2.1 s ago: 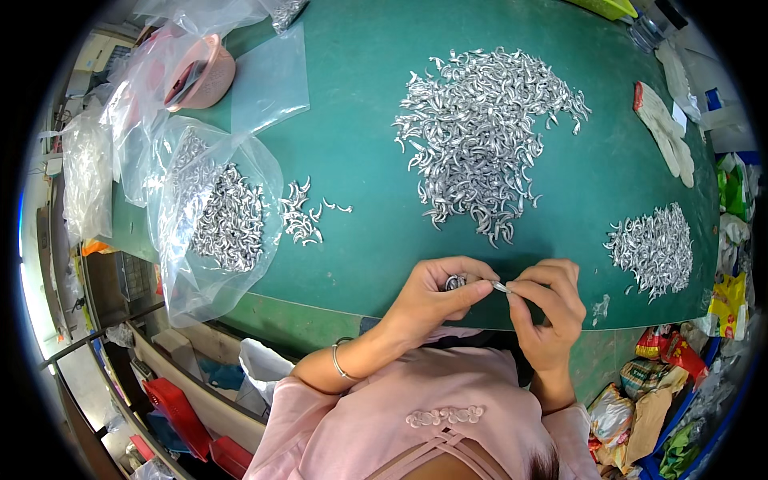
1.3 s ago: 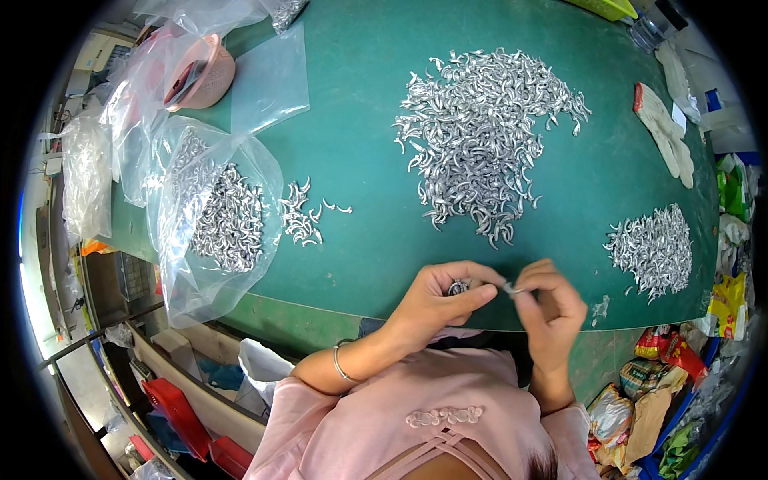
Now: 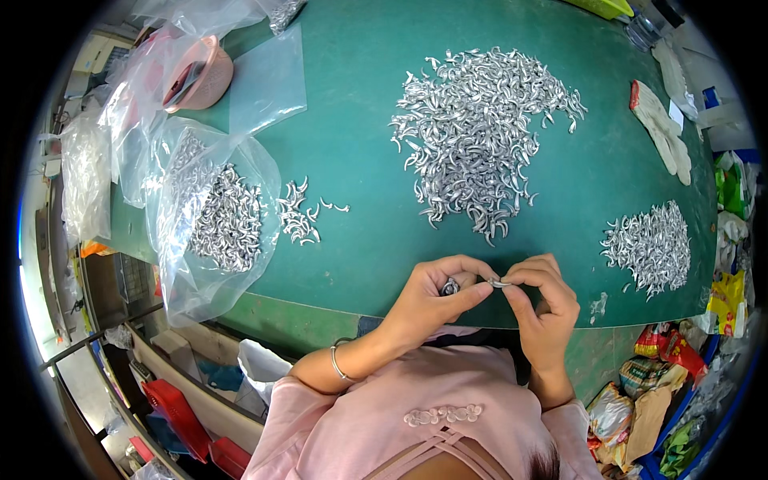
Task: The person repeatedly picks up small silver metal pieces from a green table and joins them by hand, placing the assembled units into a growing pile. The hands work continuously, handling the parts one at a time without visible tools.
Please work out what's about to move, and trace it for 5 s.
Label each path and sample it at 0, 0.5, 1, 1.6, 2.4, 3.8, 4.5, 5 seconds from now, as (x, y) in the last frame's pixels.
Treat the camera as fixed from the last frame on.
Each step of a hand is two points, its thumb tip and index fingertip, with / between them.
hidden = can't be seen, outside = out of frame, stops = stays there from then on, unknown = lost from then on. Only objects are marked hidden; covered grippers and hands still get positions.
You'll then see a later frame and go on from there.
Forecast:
handful of silver metal pieces: (450, 287) (457, 289) (451, 287) (444, 284) (456, 277) (430, 291) (452, 302) (437, 331)
curved silver metal piece: hidden hidden (507, 239) (508, 257) (496, 275) hidden hidden hidden
left hand: (486, 286)/(492, 282) (483, 291)/(488, 292) (474, 271)/(485, 292) (483, 281)/(486, 268) (485, 273)/(494, 274) (449, 261)/(469, 258) (462, 274)/(486, 267) (455, 303)/(467, 287)
right hand: (499, 288)/(509, 280) (501, 288)/(505, 282) (517, 242)/(520, 232) (517, 260)/(520, 255) (501, 285)/(508, 276) (510, 228)/(513, 178) (502, 277)/(497, 236) (477, 233)/(471, 220)

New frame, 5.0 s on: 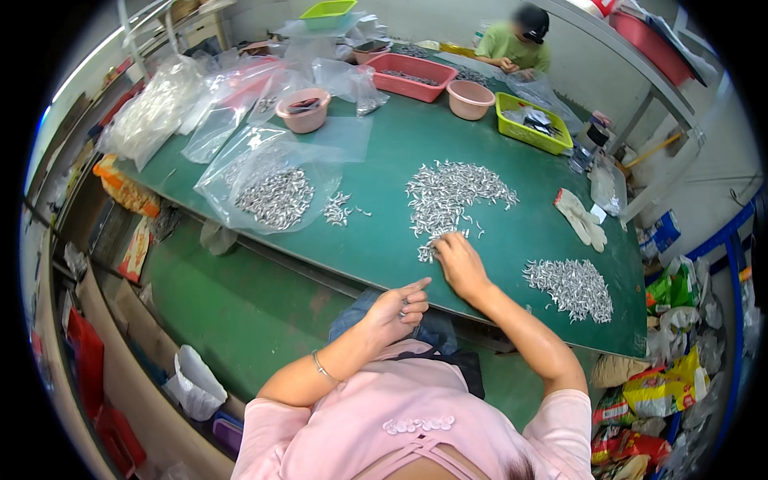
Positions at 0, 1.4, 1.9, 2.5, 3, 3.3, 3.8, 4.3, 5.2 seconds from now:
handful of silver metal pieces: (402, 311) (422, 269) (418, 274) (414, 291) (423, 273) (428, 291) (426, 286) (425, 280) (422, 278)
curved silver metal piece: hidden (451, 273) (509, 278) hidden hidden hidden hidden hidden hidden
curved silver metal piece: hidden hidden hidden hidden (463, 273) (541, 282) hidden hidden hidden
left hand: (421, 284)/(430, 280) (445, 271)/(449, 273) (445, 277)/(447, 272) (434, 294)/(437, 290) (448, 272)/(451, 266) (449, 295)/(454, 288) (441, 292)/(444, 278) (450, 288)/(451, 276) (433, 268)/(436, 272)
right hand: (441, 257)/(438, 246) (458, 277)/(459, 269) (513, 284)/(513, 283) (459, 274)/(463, 270) (469, 277)/(472, 275) (534, 288)/(538, 284) (473, 277)/(477, 269) stops

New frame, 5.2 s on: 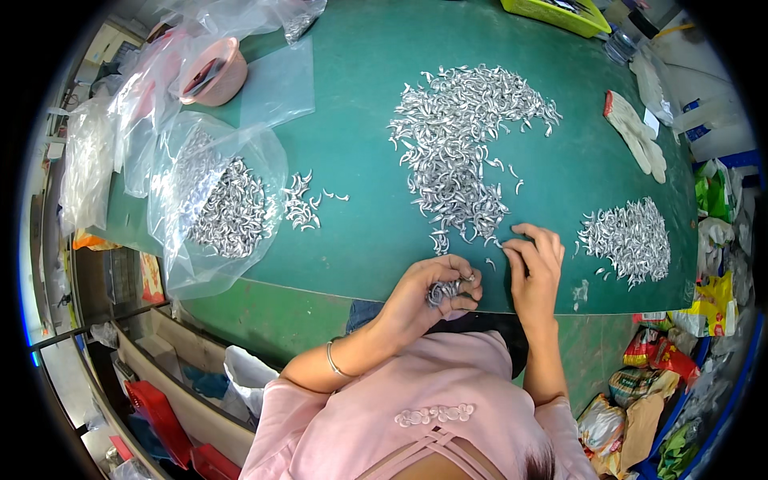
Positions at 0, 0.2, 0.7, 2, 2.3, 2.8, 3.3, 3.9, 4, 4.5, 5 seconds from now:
handful of silver metal pieces: (443, 290) (436, 290) (443, 282) (443, 279) (447, 280) (443, 295) hidden hidden hidden (425, 273) (440, 284)
curved silver metal piece: (498, 245) (499, 245) (487, 276) hidden hidden hidden hidden hidden hidden hidden hidden
curved silver metal piece: hidden hidden hidden (489, 281) (486, 283) (522, 239) hidden hidden hidden hidden hidden
curved silver metal piece: hidden hidden hidden hidden hidden hidden hidden hidden hidden (508, 246) (491, 281)
left hand: (457, 271)/(462, 277) (450, 270)/(455, 275) (481, 281)/(485, 272) (478, 283)/(482, 281) (473, 280)/(475, 282) (456, 263)/(463, 293) (467, 269)/(484, 274) (444, 264)/(453, 251) (441, 261)/(449, 246) (465, 274)/(468, 253) (479, 284)/(483, 276)
right hand: (510, 251)/(512, 246) (510, 250)/(512, 245) (495, 283)/(497, 274) (489, 289)/(495, 279) (491, 285)/(494, 276) (521, 247)/(531, 238) (548, 234)/(553, 225) (503, 240)/(505, 230) (514, 245)/(518, 235) (511, 253)/(509, 244) (499, 279)/(498, 276)

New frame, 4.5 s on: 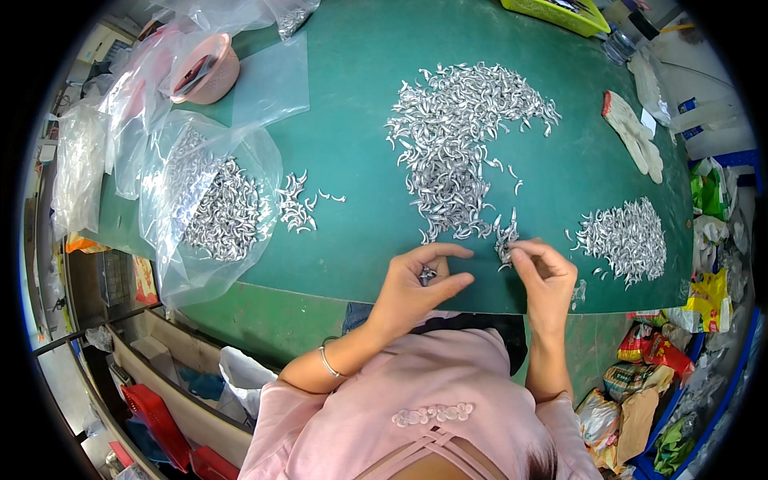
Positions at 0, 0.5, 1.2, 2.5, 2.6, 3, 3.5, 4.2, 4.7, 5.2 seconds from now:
handful of silver metal pieces: (426, 275) (441, 286) (434, 319) (470, 278) (470, 275) (469, 272) hidden hidden hidden hidden
curved silver metal piece: (509, 247) (492, 283) hidden hidden hidden hidden hidden hidden hidden hidden
curved silver metal piece: hidden hidden hidden hidden hidden (518, 233) (543, 258) (561, 263) (470, 256) hidden
left hand: (466, 276)/(469, 255) (481, 286)/(484, 278) (447, 291)/(459, 296) (504, 278)/(498, 278) (496, 274)/(493, 282) (487, 262)/(494, 265) (488, 261)/(501, 271) (506, 289)/(511, 296) (481, 328)/(485, 330) (426, 306)/(434, 312)
right hand: (512, 254)/(509, 245) (500, 281)/(499, 278) (513, 251)/(521, 243) (510, 289)/(514, 280) (513, 280)/(518, 269) (521, 247)/(524, 237) (545, 268)/(549, 258) (566, 275)/(567, 265) (480, 267)/(481, 257) (422, 238)/(414, 212)

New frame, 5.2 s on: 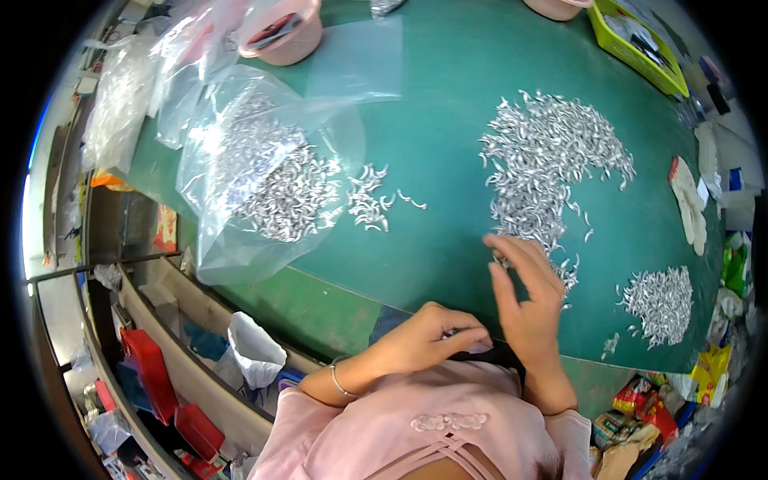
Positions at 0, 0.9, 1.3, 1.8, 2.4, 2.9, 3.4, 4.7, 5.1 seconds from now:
handful of silver metal pieces: hidden (495, 303) (496, 305) (498, 305) (493, 300) (495, 302) (512, 303) (497, 297) (499, 310)
left hand: (482, 335)/(485, 340) (530, 314)/(536, 294) (533, 307)/(538, 293) (533, 314)/(538, 300) (531, 307)/(534, 298) (530, 309)/(532, 303) (537, 307)/(533, 306) (506, 263)/(499, 302) (518, 270)/(528, 296)
right hand: (496, 268)/(496, 242) (557, 297)/(562, 290) (544, 306)/(550, 297) (549, 307)/(553, 297) (546, 307)/(559, 303) (554, 305)/(560, 301) (541, 316)/(548, 308) (571, 292)/(579, 280) (570, 290)/(577, 280)

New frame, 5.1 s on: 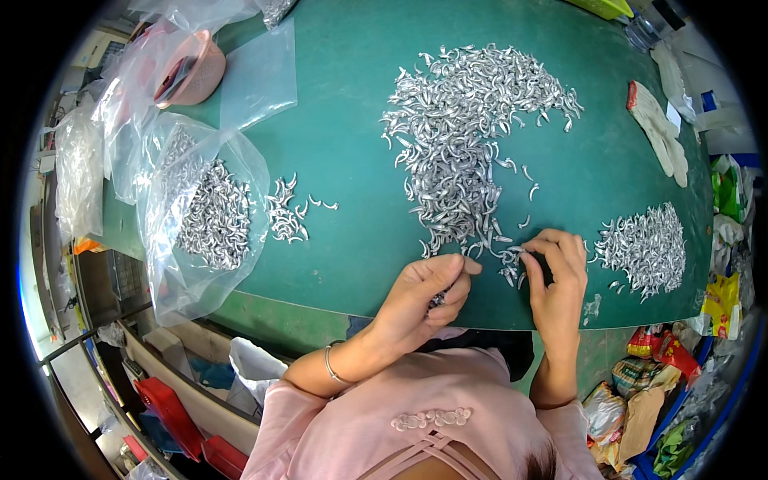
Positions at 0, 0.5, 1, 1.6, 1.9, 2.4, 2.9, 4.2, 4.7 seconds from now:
handful of silver metal pieces: (437, 299) (444, 285) (443, 288) (444, 301) (450, 283) (451, 282) (450, 284) (442, 280) (448, 283)
curved silver metal piece: (516, 250) (505, 268) (498, 285) hidden hidden hidden hidden hidden hidden
curved silver metal piece: hidden hidden hidden (527, 236) (504, 274) (496, 286) hidden hidden hidden
curved silver metal piece: hidden hidden hidden hidden (524, 222) (524, 222) (524, 222) (523, 235) (498, 280)
left hand: (451, 251)/(469, 277) (486, 285)/(489, 257) (485, 289)/(488, 279) (464, 270)/(458, 292) (488, 281)/(493, 272) (483, 283)/(491, 282) (484, 285)/(493, 280) (478, 273)/(486, 271) (489, 284)/(491, 281)
right hand: (528, 257)/(533, 245) (511, 274)/(514, 267) (505, 283)/(499, 284) (539, 246)/(543, 235) (509, 282)/(518, 272) (522, 275)/(525, 259) (500, 295)/(507, 282) (527, 248)/(529, 239) (509, 284)/(503, 272)

